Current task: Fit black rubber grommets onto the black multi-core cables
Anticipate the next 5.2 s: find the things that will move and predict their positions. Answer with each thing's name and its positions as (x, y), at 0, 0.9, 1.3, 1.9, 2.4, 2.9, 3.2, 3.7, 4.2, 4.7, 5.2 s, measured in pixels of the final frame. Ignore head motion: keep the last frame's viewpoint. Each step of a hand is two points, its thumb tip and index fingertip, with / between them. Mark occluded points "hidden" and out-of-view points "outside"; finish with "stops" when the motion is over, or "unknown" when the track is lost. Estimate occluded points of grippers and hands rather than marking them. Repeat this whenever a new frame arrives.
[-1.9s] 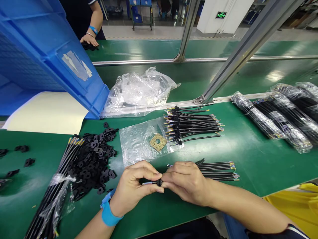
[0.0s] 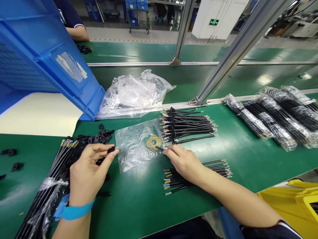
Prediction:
black multi-core cable: (182, 159) (179, 160) (169, 169) (171, 170) (172, 170) (174, 172) (175, 175) (181, 161) (189, 138) hidden hidden
black rubber grommet: hidden (129, 157) (134, 165) (138, 167) (146, 171) (154, 175) (158, 178) (166, 165) (175, 140) hidden hidden
right hand: (171, 154)/(164, 153) (173, 157)/(160, 151) (172, 170)/(155, 166) (173, 173)/(156, 166) (173, 177)/(159, 168) (166, 175)/(161, 172) (163, 178)/(160, 178) (172, 164)/(168, 161) (180, 142)/(178, 141) (180, 169)/(180, 171) (175, 168)/(174, 168)

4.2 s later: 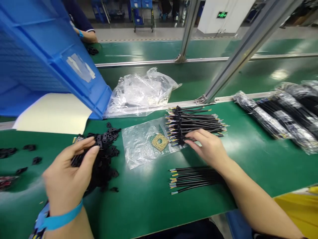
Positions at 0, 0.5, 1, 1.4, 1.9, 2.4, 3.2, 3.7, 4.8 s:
black multi-core cable: hidden hidden (198, 164) (197, 166) (190, 157) (188, 157) (179, 166) (181, 172) (204, 139)
black rubber grommet: hidden hidden hidden (128, 156) (126, 156) (132, 150) (153, 164) (159, 176) (184, 143)
left hand: (99, 147)/(94, 138) (117, 152)/(119, 150) (125, 153)/(128, 152) (123, 157)/(129, 153) (124, 158)/(128, 152) (133, 153)/(132, 146) (157, 169)/(155, 160) (163, 181)/(164, 173) (123, 157)/(123, 149)
right hand: (187, 141)/(185, 140) (187, 169)/(187, 171) (181, 167)/(181, 168) (183, 165)/(184, 168) (177, 152)/(172, 154) (179, 154)/(169, 148) (180, 167)/(165, 162) (171, 175)/(166, 173) (186, 145)/(183, 142)

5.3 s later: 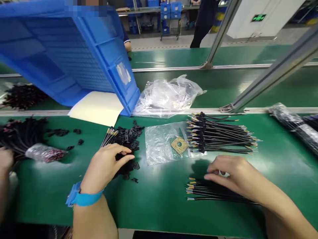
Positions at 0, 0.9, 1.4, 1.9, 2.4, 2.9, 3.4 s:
black multi-core cable: hidden (219, 168) (210, 162) (210, 163) (201, 169) (201, 172) (202, 178)
black rubber grommet: hidden (142, 161) (149, 148) (158, 150) (168, 158) (175, 168) (182, 178)
left hand: (133, 152)/(130, 152) (143, 164)/(141, 161) (150, 154)/(153, 146) (162, 154)/(159, 146) (170, 162)/(168, 154) (181, 175)/(176, 166) (188, 183)/(188, 176)
right hand: (207, 171)/(210, 171) (203, 166)/(203, 169) (197, 157)/(189, 154) (200, 158)/(189, 149) (202, 173)/(190, 160) (199, 180)/(186, 168) (190, 177)/(186, 176)

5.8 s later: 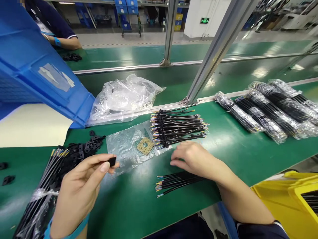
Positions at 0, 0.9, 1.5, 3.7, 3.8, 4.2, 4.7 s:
black multi-core cable: hidden (179, 157) (176, 160) (172, 176) (172, 171) (171, 172) (167, 175)
black rubber grommet: (112, 161) (107, 155) (116, 158) hidden (146, 175) (148, 182) (147, 182)
left hand: (108, 163)/(108, 158) (109, 154)/(109, 150) (116, 159)/(116, 154) unknown
right hand: (171, 162)/(174, 160) (163, 155)/(160, 156) (162, 156)/(157, 154) (152, 180)/(151, 174) (153, 181)/(152, 174) (149, 183)/(150, 183) (149, 182)/(149, 185)

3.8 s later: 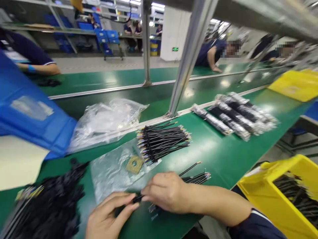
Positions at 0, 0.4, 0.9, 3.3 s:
black multi-core cable: (161, 187) (161, 188) (157, 192) hidden
black rubber grommet: (137, 199) (139, 206) (137, 206) hidden
plastic-wrapped cable bundle: (211, 119) (211, 119) (211, 119) (206, 105)
left hand: (135, 203)/(132, 202) (142, 205)/(141, 204) (141, 205)/(139, 203) unknown
right hand: (143, 202)/(143, 195) (140, 205)/(141, 207) (139, 204)/(140, 209) (208, 115)/(209, 115)

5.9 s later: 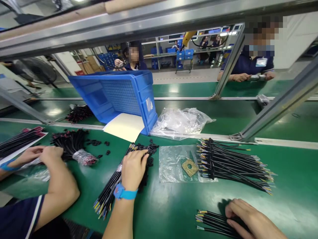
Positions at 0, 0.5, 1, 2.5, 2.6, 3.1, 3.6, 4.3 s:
black multi-core cable: hidden hidden (218, 185) hidden hidden (218, 194) (216, 202) (212, 207)
black rubber grommet: hidden hidden hidden (159, 169) (159, 166) (181, 175) stops
left hand: (145, 154)/(145, 151) (153, 157)/(154, 151) (153, 158)/(153, 156) (157, 172)/(162, 169) (158, 171)/(163, 167) (182, 178)/(180, 174) stops

